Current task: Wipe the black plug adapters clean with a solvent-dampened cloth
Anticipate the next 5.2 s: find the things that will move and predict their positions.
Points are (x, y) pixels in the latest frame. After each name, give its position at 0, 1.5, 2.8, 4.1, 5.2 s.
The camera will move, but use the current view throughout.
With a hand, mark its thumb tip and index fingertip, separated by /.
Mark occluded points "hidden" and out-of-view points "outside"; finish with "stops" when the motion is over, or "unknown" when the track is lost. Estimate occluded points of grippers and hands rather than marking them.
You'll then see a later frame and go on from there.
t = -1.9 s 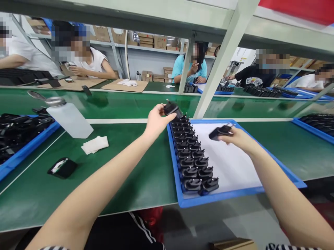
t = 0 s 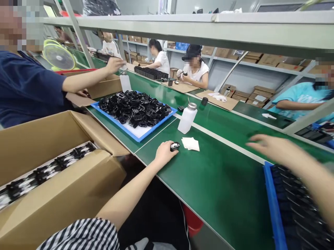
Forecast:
black adapter body: (175, 146) (176, 144) (172, 143) (175, 144) (169, 154)
black adapter body: hidden hidden (211, 126) (235, 134) (185, 153)
left hand: (177, 151)/(175, 144) (143, 128)/(146, 124) (174, 145)/(172, 138) (181, 143)/(181, 142) (174, 161)/(173, 152)

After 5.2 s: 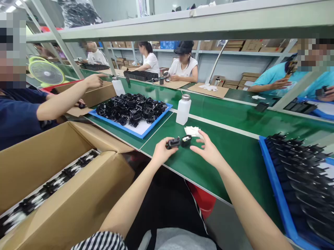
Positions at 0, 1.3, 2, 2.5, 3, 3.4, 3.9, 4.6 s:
white solvent bottle with metal lid: (183, 110) (183, 110) (183, 108) (194, 110) (196, 109) (197, 107) (198, 107) (194, 111)
white wiping cloths: (193, 131) (193, 131) (199, 129) (185, 120) (184, 119) (184, 118) (184, 118) (180, 117)
left hand: (178, 148)/(176, 140) (182, 128)/(185, 123) (197, 131)/(196, 127) (184, 114)/(186, 113) (183, 116)/(185, 112) (183, 118)/(185, 110) (183, 118)/(186, 110) (184, 113)/(182, 113)
right hand: (190, 146)/(196, 131) (289, 121)/(286, 118) (180, 111)/(184, 106) (196, 115)/(196, 108) (199, 112)/(196, 106) (200, 111)/(196, 105) (200, 110)/(196, 105) (190, 116)/(199, 108)

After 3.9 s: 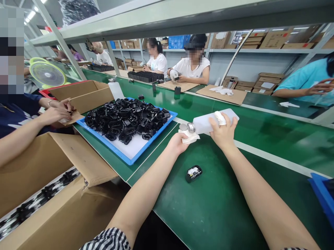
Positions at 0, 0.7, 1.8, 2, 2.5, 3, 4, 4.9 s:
black adapter body: (194, 173) (194, 173) (187, 173) (186, 173) (192, 170) (190, 170) (191, 173) (187, 171)
black pronged adapter cap: hidden hidden hidden hidden hidden hidden (151, 139) (196, 166)
white solvent bottle with metal lid: (210, 122) (205, 128) stops
white wiping cloths: (190, 137) (184, 141) (191, 171) (188, 171) (207, 171) (213, 172) (212, 166) (212, 166)
left hand: (188, 138)/(192, 125) (191, 137)/(188, 134) (196, 181)/(189, 179) (193, 180)/(190, 180) (195, 182)/(191, 173) (194, 182)/(190, 174) (150, 142)/(150, 139) (194, 180)/(192, 166)
right hand: (212, 127)/(207, 119) (198, 135)/(211, 124) (193, 172)/(189, 167) (190, 171)/(185, 167) (208, 165)/(206, 169) (219, 173)/(215, 173) (224, 149)/(219, 147) (192, 167)/(195, 157)

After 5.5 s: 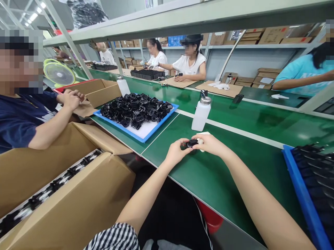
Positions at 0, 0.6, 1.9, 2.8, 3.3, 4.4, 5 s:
black adapter body: (188, 145) (193, 146) (183, 134) stops
black adapter body: (181, 102) (181, 102) (238, 115) (199, 147) (200, 146) (198, 146) (202, 146)
black pronged adapter cap: hidden hidden hidden (196, 135) (211, 135) (203, 145) hidden
left hand: (192, 149)/(189, 141) (192, 149)/(189, 146) (177, 136)/(176, 121) (195, 130)/(192, 137) (204, 149)/(199, 141) (200, 150)/(199, 141) (199, 152)/(199, 145)
right hand: (193, 147)/(191, 141) (193, 149)/(193, 144) (232, 106)/(236, 105) (207, 143)/(205, 130) (211, 138)/(211, 135) (202, 146)/(198, 141) (202, 149)/(202, 147)

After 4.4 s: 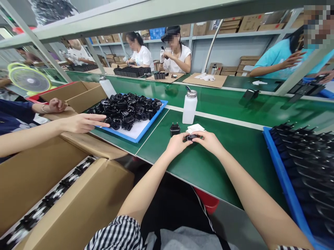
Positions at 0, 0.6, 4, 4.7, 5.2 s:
right hand: (193, 138)/(189, 134) (193, 141)/(193, 139) unknown

